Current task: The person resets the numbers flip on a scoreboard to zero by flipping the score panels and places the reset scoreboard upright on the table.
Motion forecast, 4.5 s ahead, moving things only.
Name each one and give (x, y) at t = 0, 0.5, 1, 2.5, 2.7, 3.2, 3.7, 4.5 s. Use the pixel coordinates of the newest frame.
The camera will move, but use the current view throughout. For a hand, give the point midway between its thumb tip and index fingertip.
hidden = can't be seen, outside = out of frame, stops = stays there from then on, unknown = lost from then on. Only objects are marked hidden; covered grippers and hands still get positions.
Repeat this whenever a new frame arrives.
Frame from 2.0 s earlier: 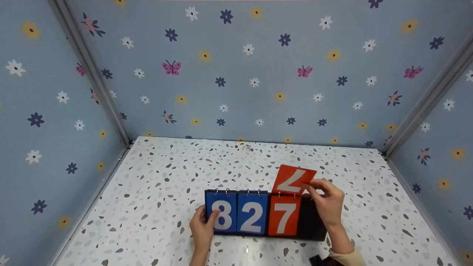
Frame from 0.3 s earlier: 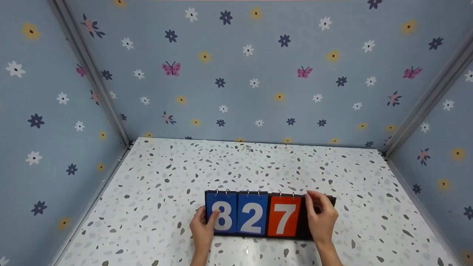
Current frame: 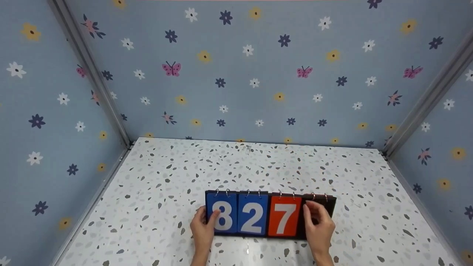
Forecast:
red number 7 card: (285, 216) (285, 216) (283, 217) (289, 226) (291, 225) (295, 213) (298, 185) (287, 170)
right hand: (300, 200) (293, 210) (287, 214) (296, 219) (302, 219) (302, 209) (302, 184) (291, 164)

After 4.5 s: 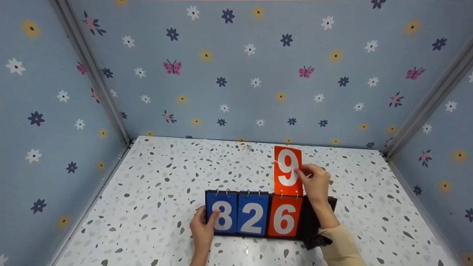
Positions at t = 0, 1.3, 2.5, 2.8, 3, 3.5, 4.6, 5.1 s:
red number 6 card: (285, 217) (285, 217) (284, 219) (284, 219) (285, 220) (288, 225) (295, 207) (294, 177)
right hand: (292, 164) (296, 206) (287, 219) (289, 220) (292, 220) (291, 221) (302, 203) (299, 178)

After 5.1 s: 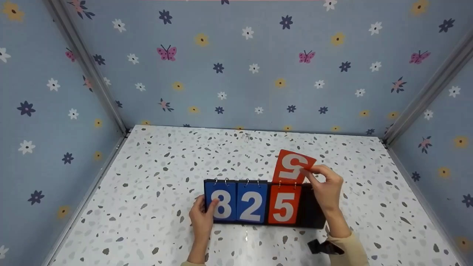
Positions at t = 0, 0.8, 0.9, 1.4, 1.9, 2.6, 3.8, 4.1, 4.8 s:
red number 6 card: (293, 167) (287, 161) (286, 161) hidden hidden hidden hidden hidden hidden
red number 5 card: (284, 205) (284, 205) (284, 205) (284, 205) (284, 205) (283, 205) (286, 210) (287, 213) (293, 210)
right hand: (299, 166) (294, 155) (294, 158) (301, 182) (299, 196) (287, 207) (290, 209) (290, 211) (299, 204)

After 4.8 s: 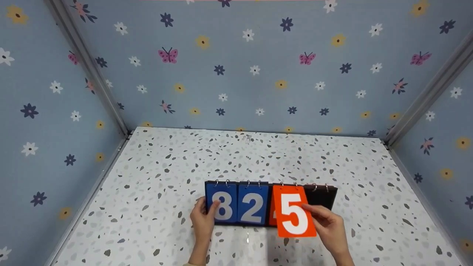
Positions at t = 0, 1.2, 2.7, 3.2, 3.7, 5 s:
red number 5 card: (293, 211) (289, 159) hidden hidden hidden hidden
red number 4 card: (273, 213) (273, 213) (273, 213) (273, 213) (283, 206) (288, 216)
right hand: (300, 205) (294, 153) (299, 196) (292, 207) (287, 207) (296, 211)

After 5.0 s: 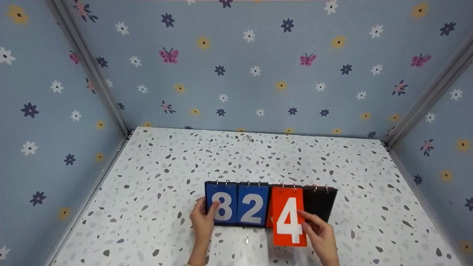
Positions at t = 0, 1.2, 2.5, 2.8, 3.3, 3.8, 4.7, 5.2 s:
red number 4 card: (288, 216) (297, 175) hidden hidden hidden hidden hidden hidden
right hand: (296, 212) (301, 177) (299, 165) (304, 176) (298, 199) (287, 207) (290, 210) (289, 211)

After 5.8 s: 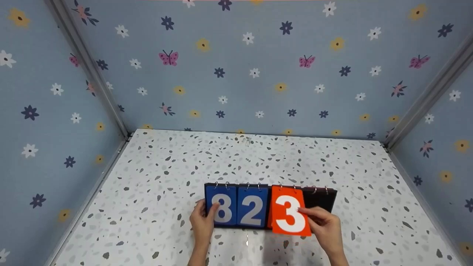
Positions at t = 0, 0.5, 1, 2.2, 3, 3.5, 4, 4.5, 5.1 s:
red number 3 card: (290, 211) (297, 182) (291, 163) hidden hidden hidden hidden hidden hidden
red number 2 card: hidden (285, 209) (285, 209) (285, 209) (283, 209) (282, 212) (284, 217) (290, 213) (297, 174)
right hand: (296, 208) (302, 182) (295, 160) (301, 180) (292, 205) (287, 207) (292, 210) (298, 208) (303, 174)

